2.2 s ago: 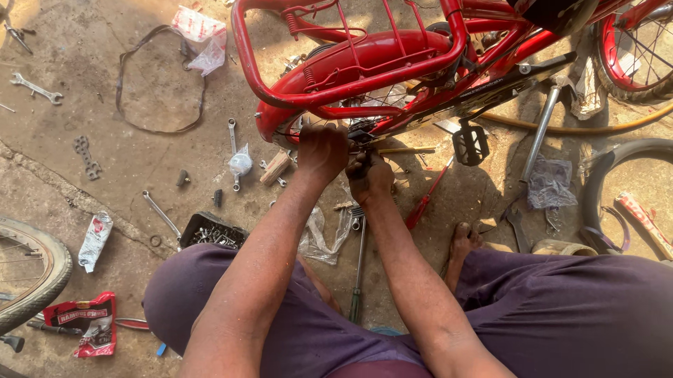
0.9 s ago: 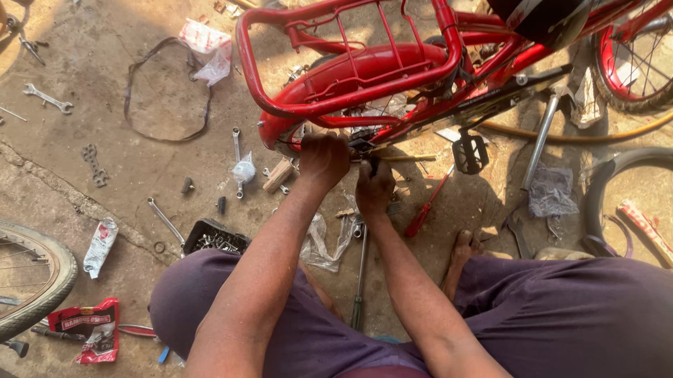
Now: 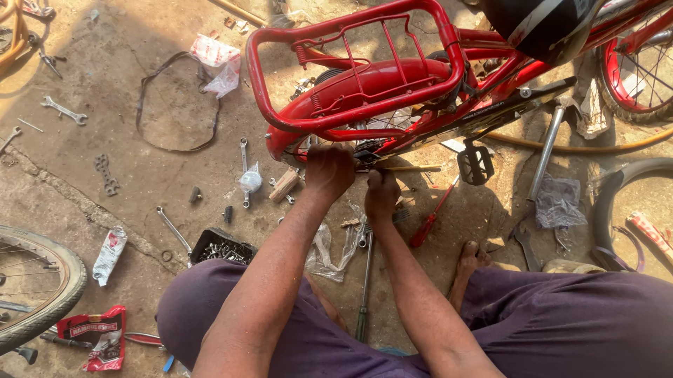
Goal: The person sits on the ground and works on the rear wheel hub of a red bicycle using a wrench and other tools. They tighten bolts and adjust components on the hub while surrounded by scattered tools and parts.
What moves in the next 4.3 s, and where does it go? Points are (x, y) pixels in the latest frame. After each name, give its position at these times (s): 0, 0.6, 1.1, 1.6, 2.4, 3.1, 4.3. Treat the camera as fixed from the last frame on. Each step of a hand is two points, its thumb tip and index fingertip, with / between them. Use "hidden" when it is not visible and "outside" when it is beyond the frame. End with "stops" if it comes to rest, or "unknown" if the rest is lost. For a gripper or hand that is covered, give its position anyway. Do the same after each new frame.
left hand: (350, 159)/(345, 164) (351, 160)/(347, 163) (357, 156)/(349, 160) (360, 158)/(351, 159) (359, 160)/(354, 144) (348, 159)/(342, 148) (365, 166)/(350, 150)
right hand: (376, 170)/(369, 173) (380, 169)/(370, 174) (383, 162)/(376, 165) (390, 162)/(378, 166) (381, 166)/(374, 168) (365, 173)/(367, 171) (367, 174)/(366, 171)

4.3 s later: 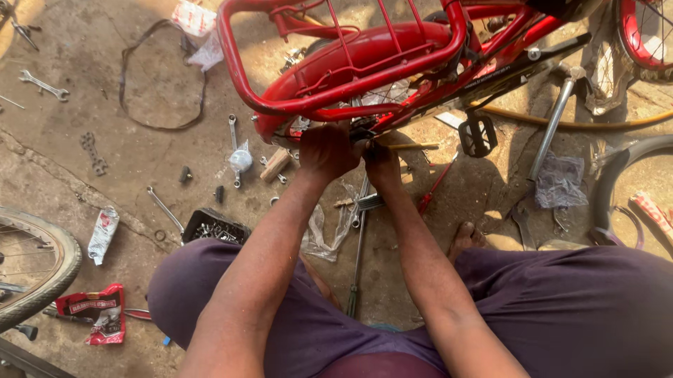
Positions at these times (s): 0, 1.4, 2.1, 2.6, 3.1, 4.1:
long silver combination wrench: (362, 200) (362, 200) (435, 187) (413, 154) (416, 132) (400, 141)
right hand: (366, 150)/(365, 147) (376, 163)/(372, 161) (422, 185)/(421, 181) (408, 131)/(406, 134) (426, 129)/(419, 131) (419, 131)/(411, 134)

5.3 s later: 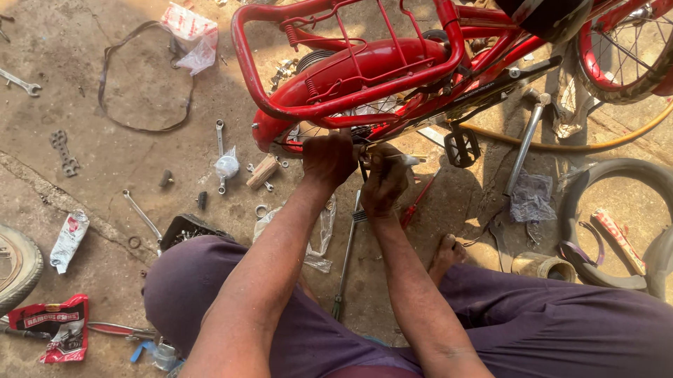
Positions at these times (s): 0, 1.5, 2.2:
left hand: (357, 146)/(343, 131) (359, 145)/(344, 139) (358, 147)/(347, 150)

